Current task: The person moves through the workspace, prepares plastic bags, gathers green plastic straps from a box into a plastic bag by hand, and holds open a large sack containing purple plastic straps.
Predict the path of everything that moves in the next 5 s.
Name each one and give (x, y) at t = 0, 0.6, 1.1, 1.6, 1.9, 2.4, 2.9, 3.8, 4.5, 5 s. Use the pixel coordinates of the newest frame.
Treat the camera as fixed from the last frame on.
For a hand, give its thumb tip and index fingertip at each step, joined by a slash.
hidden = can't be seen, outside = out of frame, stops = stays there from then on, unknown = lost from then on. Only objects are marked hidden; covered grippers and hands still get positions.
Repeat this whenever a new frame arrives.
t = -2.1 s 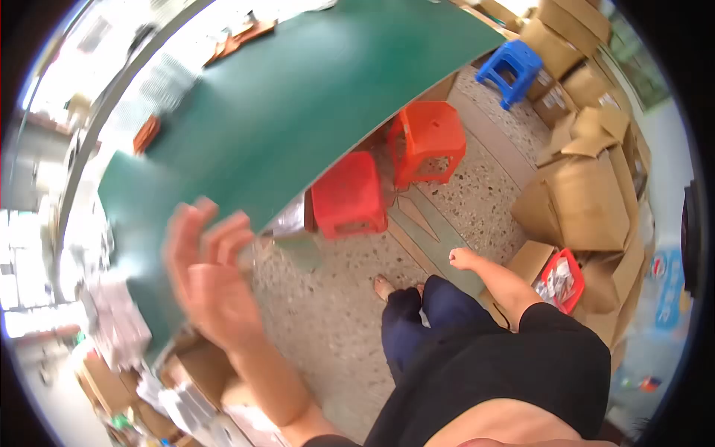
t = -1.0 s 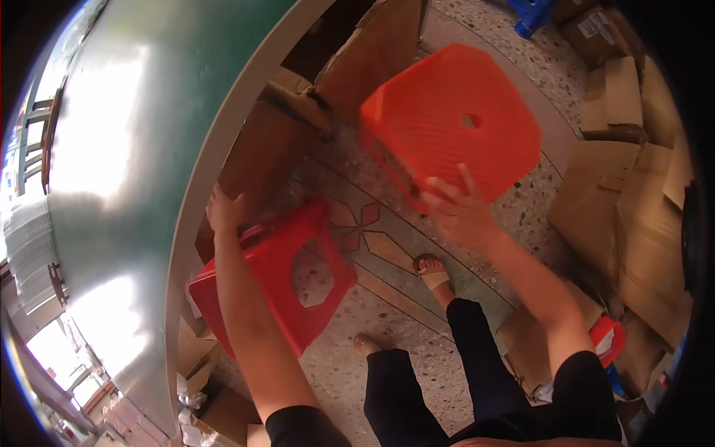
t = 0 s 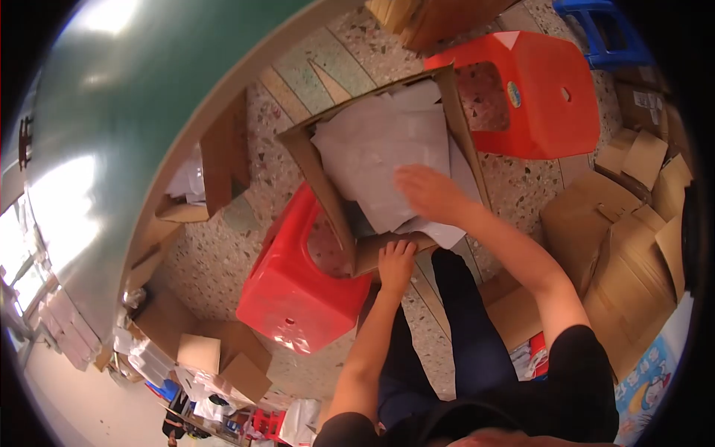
open cardboard box with white sheets: (385, 162) (382, 177) (382, 173) (379, 175) (368, 176) stops
large translucent plastic bags: hidden hidden (373, 214) (380, 193) (370, 210) (327, 299) (316, 318) (326, 309) (343, 344) (348, 341)
green wrapped bundle: hidden (366, 187) (364, 191) (388, 184) stops
left hand: (412, 253)/(412, 247) (410, 253)/(407, 251) (418, 253)/(409, 248) (418, 251)/(405, 234) (408, 249)/(367, 227) (309, 345)/(298, 341) (291, 372)/(285, 370) (326, 370)/(312, 365) (328, 386)/(325, 387) (335, 379)/(330, 381)
right hand: (413, 196)/(401, 185) (398, 174)/(398, 163) (380, 196)/(382, 191) (380, 184)/(377, 184) (402, 229)/(400, 232) (352, 238)/(346, 232) (368, 201)/(370, 194) (354, 347)/(338, 342) (396, 182)/(396, 176) (386, 177)/(369, 171)

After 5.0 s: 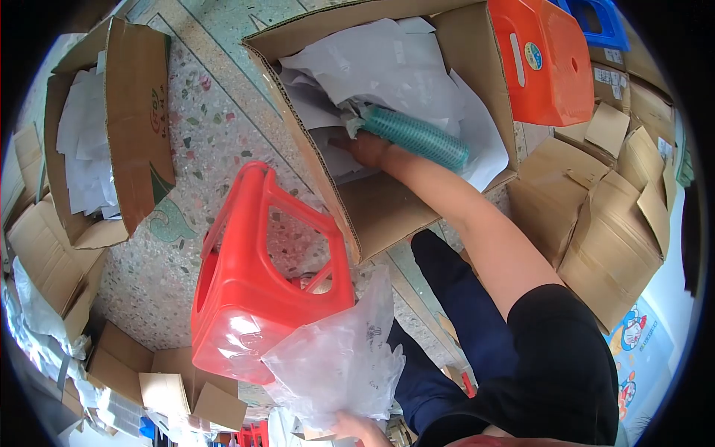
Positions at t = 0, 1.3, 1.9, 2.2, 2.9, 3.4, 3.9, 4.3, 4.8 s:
open cardboard box with white sheets: (389, 121) (389, 121) (372, 105) (263, 88) (191, 65) stops
large translucent plastic bags: (338, 360) (350, 359) (348, 372) (358, 374) outside outside outside outside outside
translucent plastic bag: hidden (459, 236) (401, 202) (305, 113) outside outside outside outside outside
left hand: (340, 410)/(331, 411) (361, 418)/(342, 411) (362, 418)/(345, 412) (373, 415)/(359, 412) outside outside outside outside outside
right hand: (356, 149)/(333, 144) (517, 246)/(499, 237) (433, 149)/(428, 150) (310, 60)/(307, 51) outside outside outside outside outside

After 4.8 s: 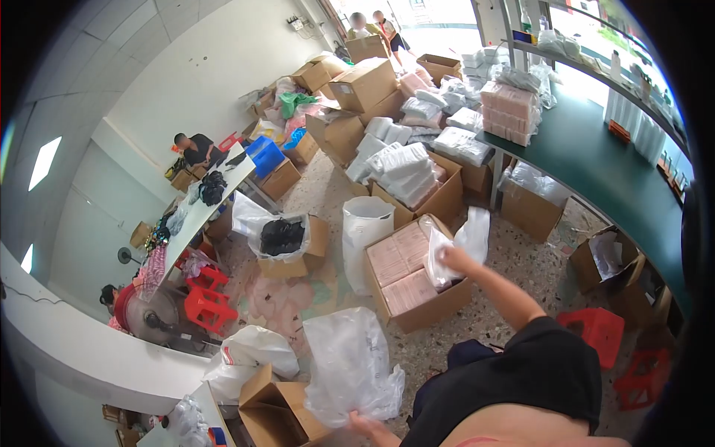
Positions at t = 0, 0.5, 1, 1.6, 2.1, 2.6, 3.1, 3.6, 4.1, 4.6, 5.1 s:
large translucent plastic bags: (350, 367) (291, 347) (252, 300) (252, 253) (279, 206) (294, 179) (291, 161) (291, 137) (297, 127) (298, 120) (300, 113)
translucent plastic bag: (460, 246) (371, 309) (303, 271) (276, 240) (267, 238) (281, 204) (279, 184) (282, 156) (290, 142) (293, 136) (292, 128)
left hand: (361, 405)/(345, 399) (297, 384)/(291, 376) (251, 324)/(250, 326) (239, 254)/(241, 248) (209, 199)/(201, 198) (265, 270)/(265, 274) (274, 232)/(276, 233) (271, 198)/(273, 199) (281, 179)/(283, 182) (241, 166)/(233, 169) (267, 176)/(263, 180)
right hand: (437, 259)/(438, 257) (345, 334)/(350, 330) (283, 296)/(279, 279) (266, 258)/(269, 256) (273, 222)/(282, 223) (289, 189)/(295, 189) (286, 171)/(291, 171) (290, 143)/(293, 143) (296, 131)/(301, 130) (298, 125)/(303, 124) (300, 118)/(302, 118)

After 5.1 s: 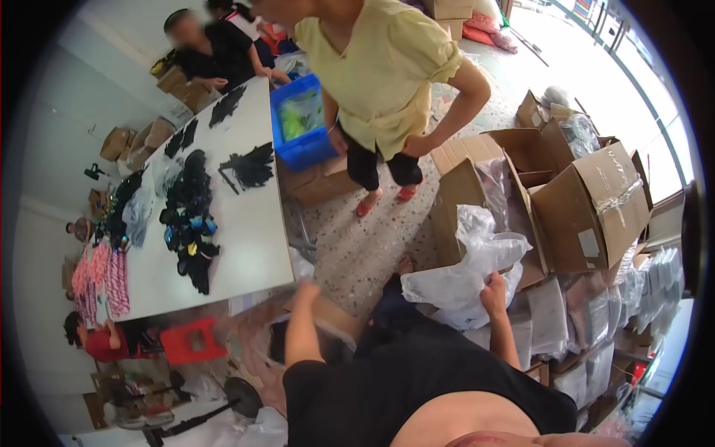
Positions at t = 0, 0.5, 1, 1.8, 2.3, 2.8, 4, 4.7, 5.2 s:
large translucent plastic bags: (486, 248) (468, 152) (422, 111) (371, 103) (361, 60) (387, 43) (472, 14) outside outside
translucent plastic bag: (441, 291) (465, 211) (434, 160) (342, 120) (329, 51) (349, 44) (440, 8) (424, 2) (441, 11)
left hand: (315, 288)/(303, 279) (351, 257)/(355, 260) (385, 292)/(388, 295) (376, 217)/(377, 223) (353, 147)/(352, 155) (366, 55)/(362, 57) (447, 10)/(445, 13) (427, 4)/(423, 4) (439, 6)/(430, 7)
right hand: (478, 278)/(484, 280) (487, 154)/(493, 144) (427, 134)/(428, 133) (377, 122)/(378, 121) (366, 70)/(359, 65) (376, 59)/(370, 49) (498, 18)/(495, 21) outside outside

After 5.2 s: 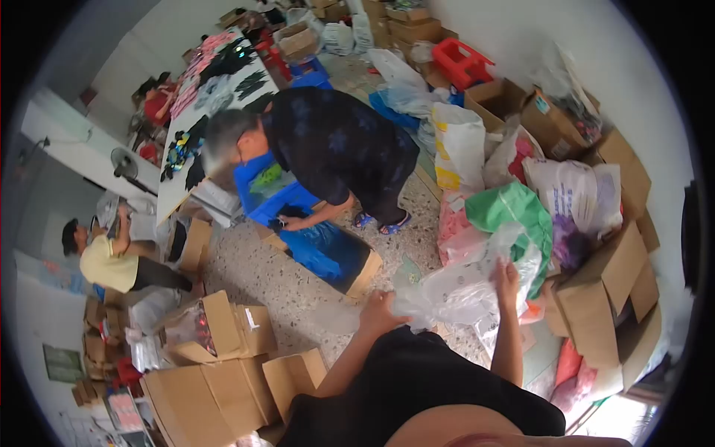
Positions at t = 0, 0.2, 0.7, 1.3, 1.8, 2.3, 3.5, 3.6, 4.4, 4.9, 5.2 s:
large translucent plastic bags: (469, 285) (451, 264) (387, 244) (406, 219) (424, 152) (411, 115) (407, 27) (399, 24) (360, 26) (344, 22) (327, 18)
translucent plastic bag: (352, 315) (368, 310) (341, 247) (365, 207) (389, 178) (373, 138) (384, 57) (379, 52) (348, 47) (331, 34) (320, 28)
left hand: (405, 314)/(395, 293) (403, 297)/(395, 288) (358, 252)/(354, 237) (376, 219)/(381, 215) (422, 177)/(425, 174) (408, 138)/(410, 136) (380, 47)/(380, 49) (369, 38)/(372, 43) (336, 38)/(340, 39) (318, 34)/(322, 33) (307, 28)/(310, 28)
right hand: (502, 259)/(496, 262) (446, 252)/(445, 242) (361, 280)/(350, 271) (373, 245)/(363, 236) (419, 167)/(409, 165) (392, 118)/(388, 118) (421, 18)/(416, 24) (413, 15)/(408, 22) (376, 9)/(375, 15) (358, 11)/(359, 15) (339, 8)/(342, 6)

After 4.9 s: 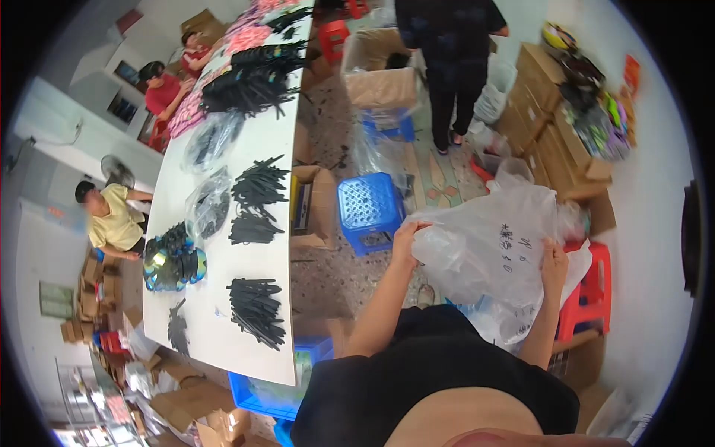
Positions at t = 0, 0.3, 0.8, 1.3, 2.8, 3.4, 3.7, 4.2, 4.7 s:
large translucent plastic bags: (497, 246) (466, 179) (459, 126) (462, 89) (463, 44) (474, 30) (474, 26) (463, 16) outside
translucent plastic bag: (445, 255) (431, 208) (402, 118) (418, 93) (436, 48) (470, 37) (467, 31) (451, 10) (444, 1)
left hand: (417, 221)/(428, 222) (400, 173)/(408, 173) (450, 124)/(451, 128) (450, 81)/(453, 85) (462, 41)/(462, 44) (459, 31)/(459, 35) (459, 26)/(460, 27) (442, 6)/(445, 7) outside
right hand: (547, 239)/(541, 241) (516, 161)/(526, 154) (464, 129)/(463, 126) (460, 92)/(461, 87) (464, 54)/(467, 55) (488, 37)/(486, 37) (473, 27)/(473, 29) (471, 27)/(473, 27) (467, 4)/(469, 6)

